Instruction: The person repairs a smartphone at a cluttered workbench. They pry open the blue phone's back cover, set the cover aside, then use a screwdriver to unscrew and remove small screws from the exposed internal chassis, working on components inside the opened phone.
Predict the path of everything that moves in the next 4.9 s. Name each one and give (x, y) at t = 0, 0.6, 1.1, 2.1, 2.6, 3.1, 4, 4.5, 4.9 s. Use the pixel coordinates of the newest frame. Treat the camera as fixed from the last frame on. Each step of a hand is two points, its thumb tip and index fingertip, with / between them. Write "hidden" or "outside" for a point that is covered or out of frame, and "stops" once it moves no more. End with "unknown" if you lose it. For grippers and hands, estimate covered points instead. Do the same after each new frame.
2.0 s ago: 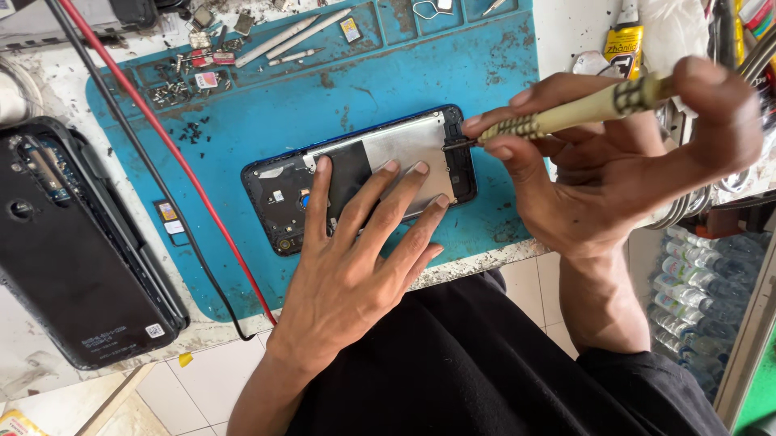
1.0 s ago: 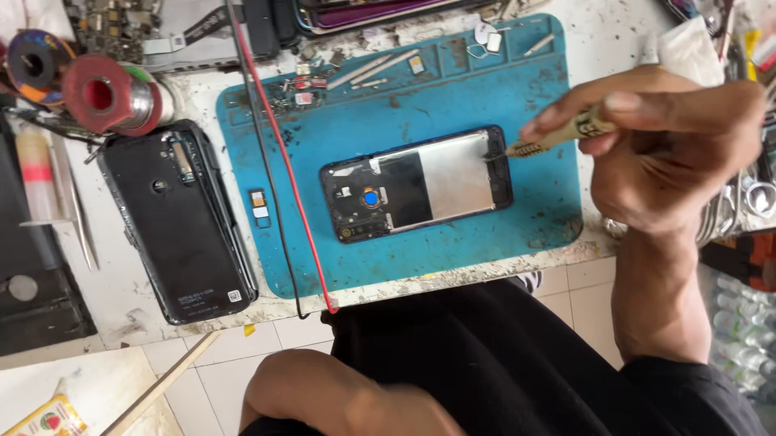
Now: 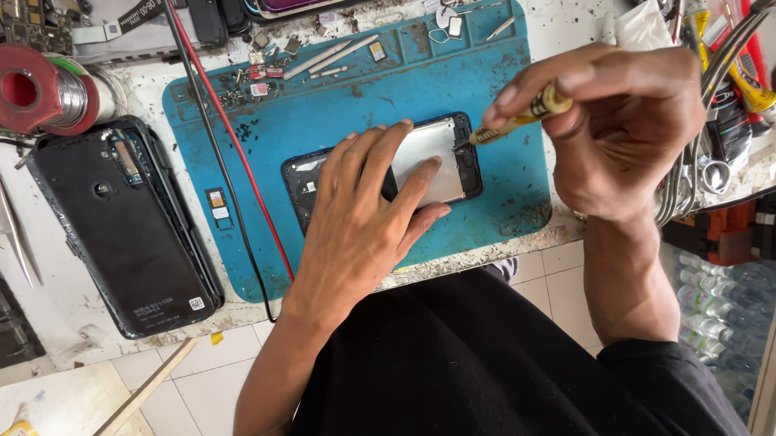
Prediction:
cream-yellow precision screwdriver: (519, 117) (517, 127) (510, 144) (512, 138) (503, 133) (507, 125) (511, 130) stops
left hand: (445, 211)/(430, 166) (441, 208)/(430, 164) (440, 206)/(429, 165) (439, 202)/(429, 159) (437, 207)/(428, 161) (460, 184)/(436, 152) (460, 178)/(436, 117) (459, 174)/(437, 122) (457, 176)/(438, 125)
right hand: (551, 124)/(554, 84) (541, 143)/(558, 99) (544, 139)/(563, 114) (550, 133)/(570, 112) (527, 121)/(535, 113) (543, 130)/(548, 105) (550, 137)/(562, 114) (581, 171)/(565, 134) (573, 169)/(556, 152)

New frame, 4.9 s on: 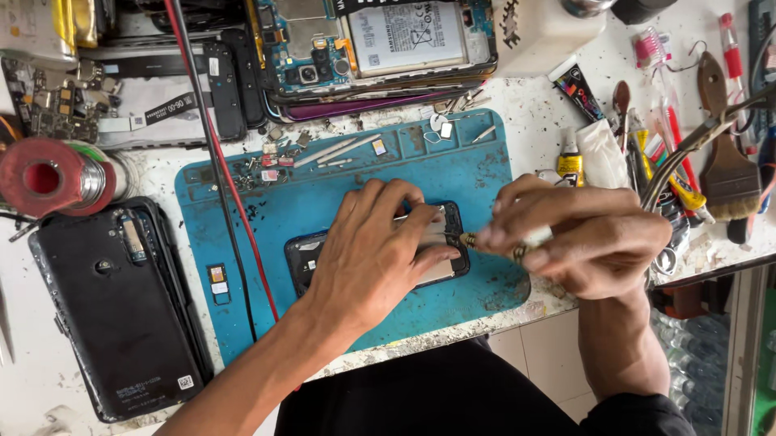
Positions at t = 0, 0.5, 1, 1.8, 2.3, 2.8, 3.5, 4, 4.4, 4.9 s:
cream-yellow precision screwdriver: (503, 243) (507, 248) (510, 211) (569, 158) (550, 155) (537, 153) (554, 165) (549, 165) (546, 169) (525, 163)
left hand: (447, 262)/(430, 215) (449, 262)/(431, 216) (449, 263)/(431, 225) (443, 244)/(456, 220) (132, 321)/(108, 294) (239, 281)/(231, 271) (305, 204)/(298, 189) (301, 212)/(300, 184) (430, 281)/(424, 255) (437, 292)/(429, 257)
right hand: (556, 281)/(540, 262) (556, 291)/(544, 255) (501, 242)/(547, 170) (572, 180)/(581, 158) unknown

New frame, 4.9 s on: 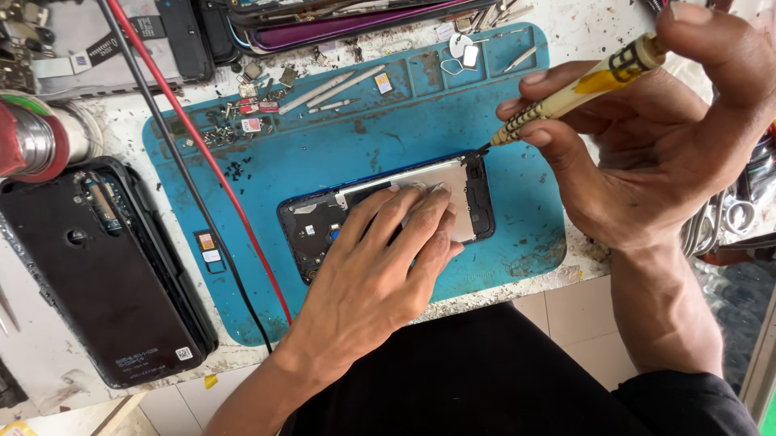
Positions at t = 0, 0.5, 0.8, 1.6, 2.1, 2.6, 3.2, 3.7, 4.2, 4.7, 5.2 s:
cream-yellow precision screwdriver: (572, 96) (559, 105) (534, 162) (521, 136) (538, 144) (523, 144) (532, 150) (535, 157) (522, 134) (570, 117) (590, 157)
small dark metal plate: hidden hidden hidden hidden hidden hidden hidden hidden hidden (475, 167) (487, 200)
left hand: (453, 254)/(443, 216) (449, 254)/(442, 215) (438, 235)/(443, 186) (513, 189)/(490, 88) (522, 175)/(495, 88) (502, 181)/(492, 77) (507, 188)/(511, 90) (479, 187)/(471, 95) (468, 180)/(457, 92) (465, 165)/(465, 95) (321, 181)/(311, 139)
right hand: (542, 122)/(660, 30) (530, 125)/(640, 43) (524, 221)/(562, 160) (561, 116)/(575, 97) (562, 170)/(593, 115) (568, 134)/(566, 115) (545, 163)/(572, 128) (547, 174)/(574, 117) (520, 147)/(571, 91) (564, 121)/(671, 52) (572, 165)/(687, 114)

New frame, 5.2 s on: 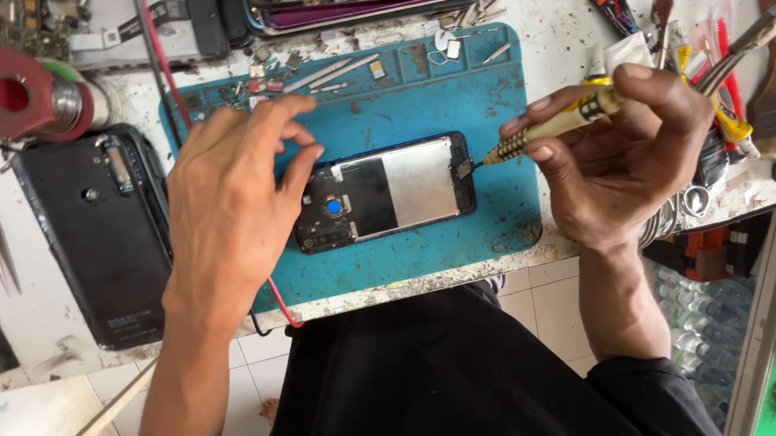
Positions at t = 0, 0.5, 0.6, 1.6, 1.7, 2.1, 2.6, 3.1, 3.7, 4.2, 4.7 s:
cream-yellow precision screwdriver: (552, 126) (568, 115) (568, 115) (594, 135) (582, 160) (551, 174) (526, 212) (519, 248) (484, 217) (507, 221) (517, 220)
small dark metal plate: (464, 168) (477, 158) (478, 158) (501, 181) (489, 200) (469, 207) hidden hidden hidden hidden hidden
left hand: (316, 151)/(308, 106) (298, 127)/(299, 83) (299, 127)/(297, 84) (342, 260)/(309, 172) (343, 260)/(310, 175) (405, 278)/(400, 216) (419, 258)/(409, 199) (475, 246)/(491, 232) (480, 240)/(486, 200) (483, 249)/(490, 193) (484, 245)/(501, 200)
right hand: (538, 138)/(624, 79) (560, 124)/(645, 80) (561, 124)/(642, 79) (558, 152)/(686, 98) (547, 170)/(686, 115) (523, 190)/(630, 140) (524, 233)/(554, 207) (542, 266)/(528, 248) (555, 217)/(540, 232) (544, 258)/(530, 252) (549, 227)/(540, 240)

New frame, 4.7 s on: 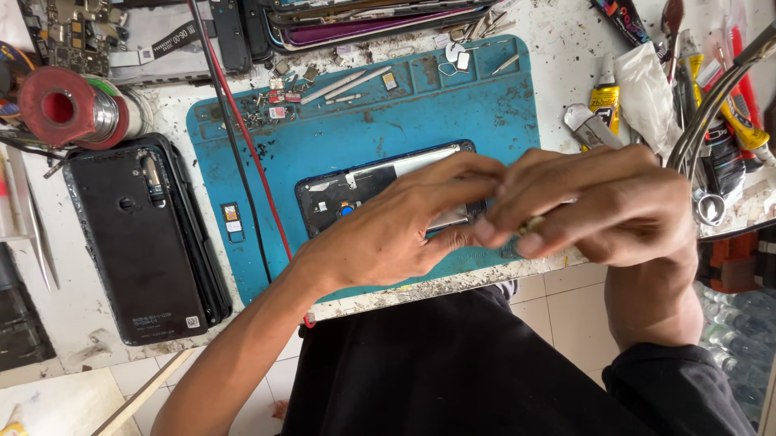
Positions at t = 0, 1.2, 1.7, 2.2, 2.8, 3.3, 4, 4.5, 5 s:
cream-yellow precision screwdriver: (524, 226) (523, 201) (603, 121) (543, 111) (541, 94) (551, 143) (430, 167) (409, 226) (398, 204)
opened blue smartphone with exposed chassis: (389, 196) (389, 196) (389, 196) (389, 196) (389, 196) (411, 201) (408, 203) (400, 205) (400, 205)
left hand: (491, 251)/(509, 207) (466, 242)/(450, 204) (421, 173)/(422, 157) (312, 135)/(308, 130) (357, 266)/(329, 172) (370, 268)/(338, 190) (379, 272)/(374, 221) (381, 271)/(379, 227) (382, 269)/(375, 231)
right hand: (555, 234)/(545, 247) (553, 207)/(556, 188) (581, 126)/(639, 64) (535, 121)/(574, 67) (527, 123)/(581, 58) (512, 165)/(627, 96) (417, 201)/(448, 120) (435, 218)/(433, 196) (417, 228)/(400, 180)

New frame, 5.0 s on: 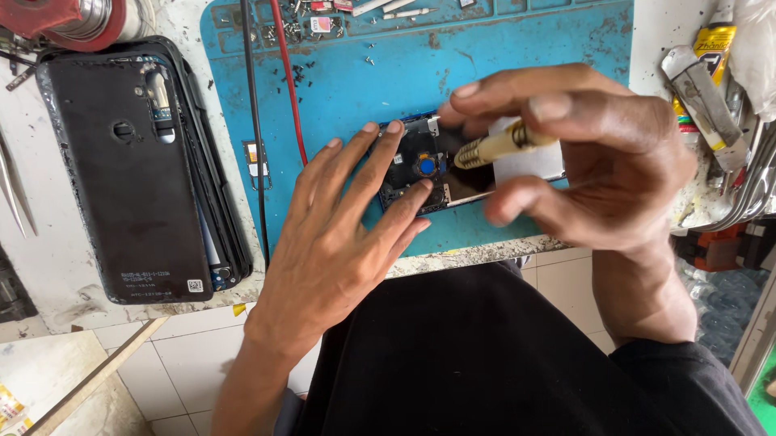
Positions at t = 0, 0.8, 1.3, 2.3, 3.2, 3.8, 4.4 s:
cream-yellow precision screwdriver: (495, 147) (556, 62) (540, 64) (478, 107) (498, 102) (486, 105) (518, 62)
left hand: (428, 229)/(428, 184) (414, 174)/(401, 158) (412, 168)/(398, 154) (379, 108)/(370, 106) (400, 141)/(398, 118) (418, 175)/(413, 153) (429, 164)/(415, 137)
right hand: (502, 180)/(522, 111) (545, 64)/outside (517, 85)/outside (535, 90)/(527, 82) (538, 95)/(530, 57) (514, 111)/(527, 74) (498, 83)/outside

